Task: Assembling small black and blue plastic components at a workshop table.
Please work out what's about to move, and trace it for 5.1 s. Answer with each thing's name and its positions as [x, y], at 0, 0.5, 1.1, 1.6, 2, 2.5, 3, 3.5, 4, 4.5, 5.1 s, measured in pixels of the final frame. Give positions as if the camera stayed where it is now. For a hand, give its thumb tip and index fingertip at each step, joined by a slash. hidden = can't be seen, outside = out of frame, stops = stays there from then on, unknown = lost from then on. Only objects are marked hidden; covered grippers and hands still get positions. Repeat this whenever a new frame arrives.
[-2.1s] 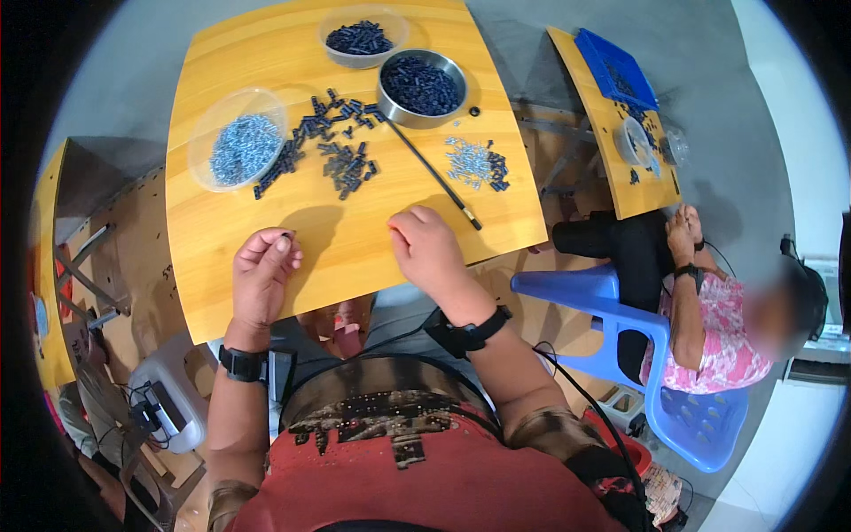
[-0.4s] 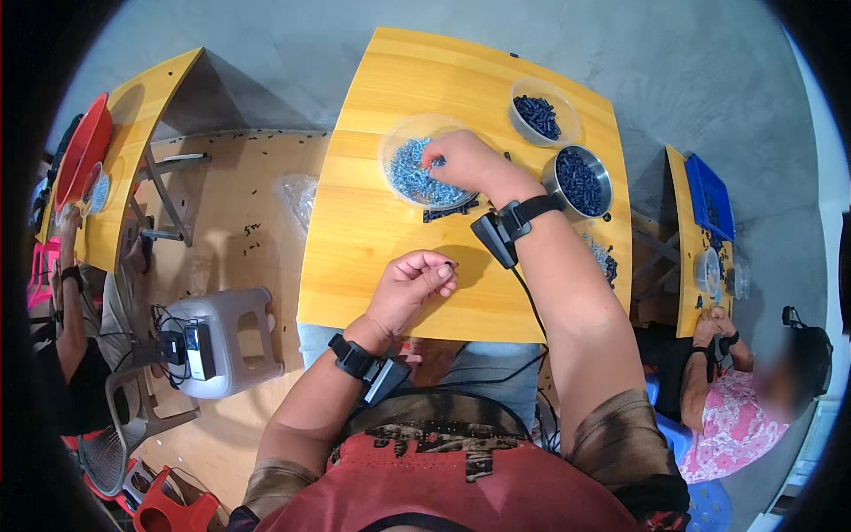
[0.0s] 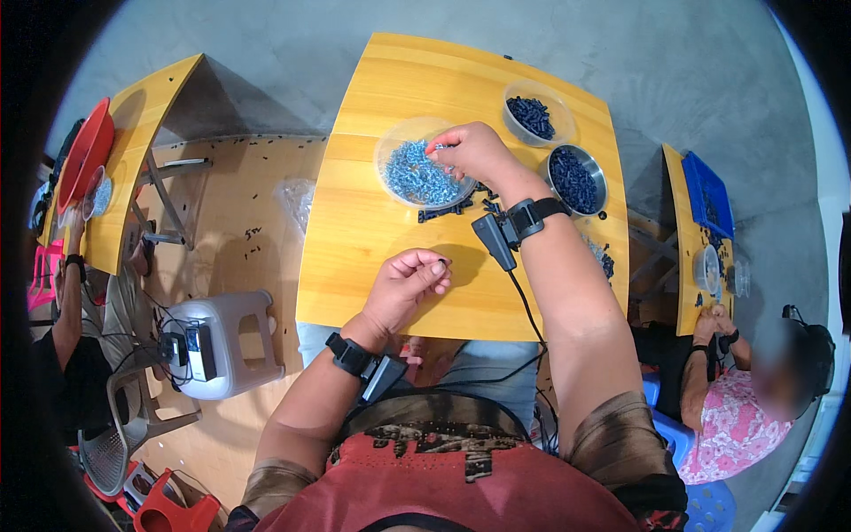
small black plastic cap: [444, 262] [442, 261] [472, 261] [475, 236] [485, 237] [486, 238] [486, 239] [490, 240] hidden hidden [434, 250]
pinch of small light blue pins: [440, 148] [476, 177] [503, 244] [497, 248] [497, 252] stops
left hand: [435, 270]/[442, 266] [433, 266]/[440, 265] [469, 271]/[472, 267] [470, 244]/[471, 239] [481, 247]/[482, 239] [481, 247]/[482, 239] [482, 247]/[482, 243] [487, 247]/[488, 239] [476, 242]/[477, 238] [478, 241]/[480, 239] [426, 251]/[437, 251]
right hand: [431, 161]/[427, 159] [463, 188]/[457, 184] [491, 251]/[487, 248] [492, 250]/[488, 241] [494, 250]/[491, 239] [511, 245]/[505, 240] [525, 244]/[512, 241] [543, 244]/[533, 231] [549, 254]/[544, 235] [528, 288]/[528, 281] [500, 285]/[500, 280]

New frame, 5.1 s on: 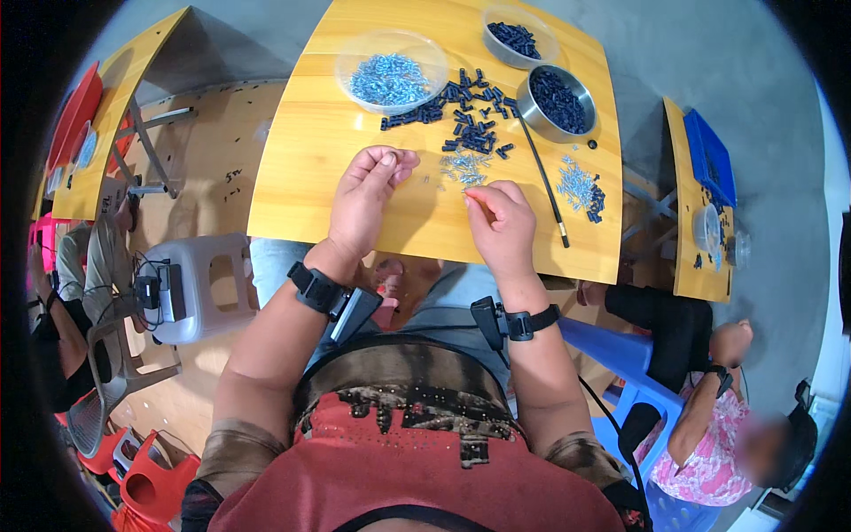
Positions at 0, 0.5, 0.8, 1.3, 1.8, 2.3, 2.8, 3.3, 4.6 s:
small black plastic cap: [395, 157] [382, 156] [382, 156] [385, 160] [383, 157] [405, 169] [435, 221] [442, 243] [432, 218]
left hand: [385, 157]/[398, 157] [373, 159]/[385, 158] [374, 161]/[385, 159] [376, 164]/[387, 161] [374, 162]/[385, 159] [395, 175]/[403, 171] [424, 233]/[429, 223] [435, 255]/[438, 245] [426, 233]/[428, 226]
right hand: [471, 203]/[471, 196] [445, 194]/[447, 192] [442, 186]/[445, 186] [434, 186]/[444, 194] [434, 180]/[434, 176] [446, 173]/[448, 171] [459, 223]/[460, 216] [459, 246]/[455, 238] [448, 232]/[449, 202]

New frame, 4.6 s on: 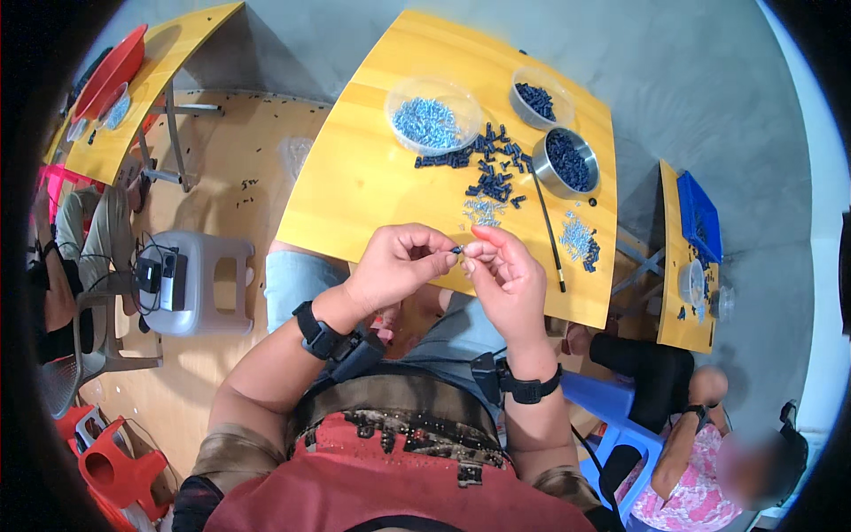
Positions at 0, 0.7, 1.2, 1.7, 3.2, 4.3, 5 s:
small black plastic cap: [456, 250] [465, 254] [454, 234] [444, 217] [437, 219] [475, 287] [457, 277]
left hand: [449, 263]/[451, 257] [463, 259]/[465, 259] [467, 266]/[468, 268] [441, 222]/[443, 227] [428, 223]/[431, 223] [462, 296]/[469, 289] [441, 281]/[450, 280]
right hand: [468, 264]/[473, 238] [468, 274]/[478, 249] [480, 276]/[484, 266] [514, 231]/[519, 222] [510, 222]/[513, 216] [487, 282]/[491, 276] [471, 267]/[479, 270]

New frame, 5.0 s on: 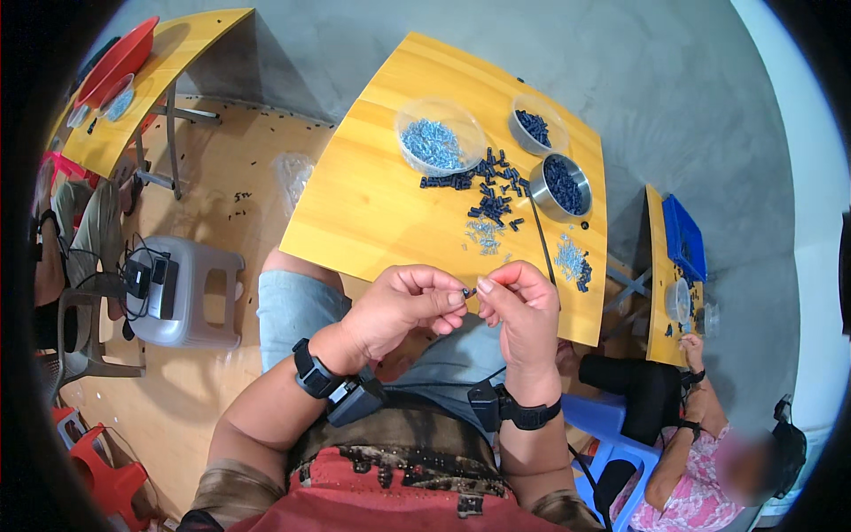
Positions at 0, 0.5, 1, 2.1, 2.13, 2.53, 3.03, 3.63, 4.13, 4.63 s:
right hand: [481, 283]/[488, 286] [479, 281]/[487, 286] [476, 283]/[485, 288] [481, 296]/[480, 283] [480, 296]/[480, 283] [475, 295]/[476, 281] [473, 284]/[477, 270] [480, 283]/[487, 267] [481, 287]/[487, 272] [478, 291]/[480, 277]

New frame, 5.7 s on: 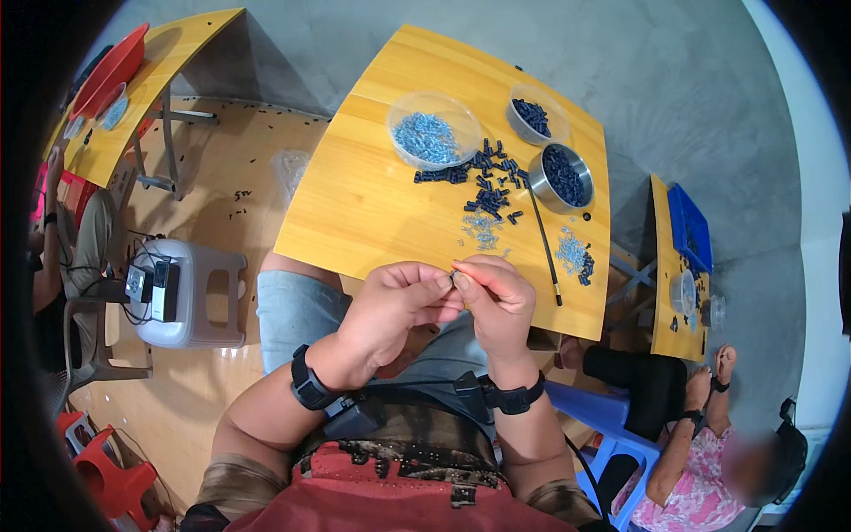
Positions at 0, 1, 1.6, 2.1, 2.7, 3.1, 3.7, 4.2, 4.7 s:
small black plastic cap: [452, 275] [459, 282] [463, 291] [461, 307] [450, 315] [447, 318] [448, 310] [449, 311] hidden
left hand: [443, 281]/[452, 288] [447, 284]/[460, 291] [452, 290]/[465, 300] [451, 307]/[458, 312] [444, 315]/[453, 321] [440, 314]/[447, 323] [442, 304]/[448, 316] [441, 307]/[446, 316] [449, 313]/[461, 324]
right hand: [458, 281]/[459, 269] [448, 299]/[462, 275] [452, 308]/[467, 284] [454, 324]/[465, 303] [445, 333]/[454, 311] [447, 328]/[458, 317] [447, 322]/[455, 318] [450, 327]/[455, 323] [457, 330]/[462, 314]

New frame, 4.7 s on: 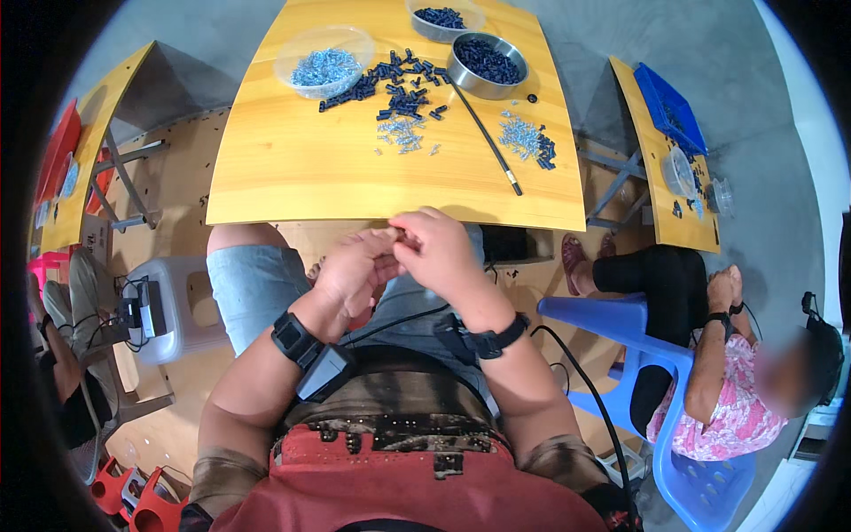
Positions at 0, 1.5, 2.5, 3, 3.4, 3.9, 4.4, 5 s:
small black plastic cap: hidden hidden hidden hidden [343, 157] [355, 185] [362, 198] [358, 208]
black plastic tube: hidden hidden hidden [393, 114] [374, 143] [359, 187] [364, 193] [361, 205]
left hand: [385, 231]/[403, 240] [331, 201]/[346, 204] [336, 174]/[346, 175] unknown
right hand: [398, 247]/[398, 228] [391, 165]/[393, 161] [391, 117]/[391, 116] [393, 117]/[396, 116] [372, 152]/[378, 142] [359, 195]/[362, 179] [369, 211]/[373, 199] [363, 220]/[362, 198]

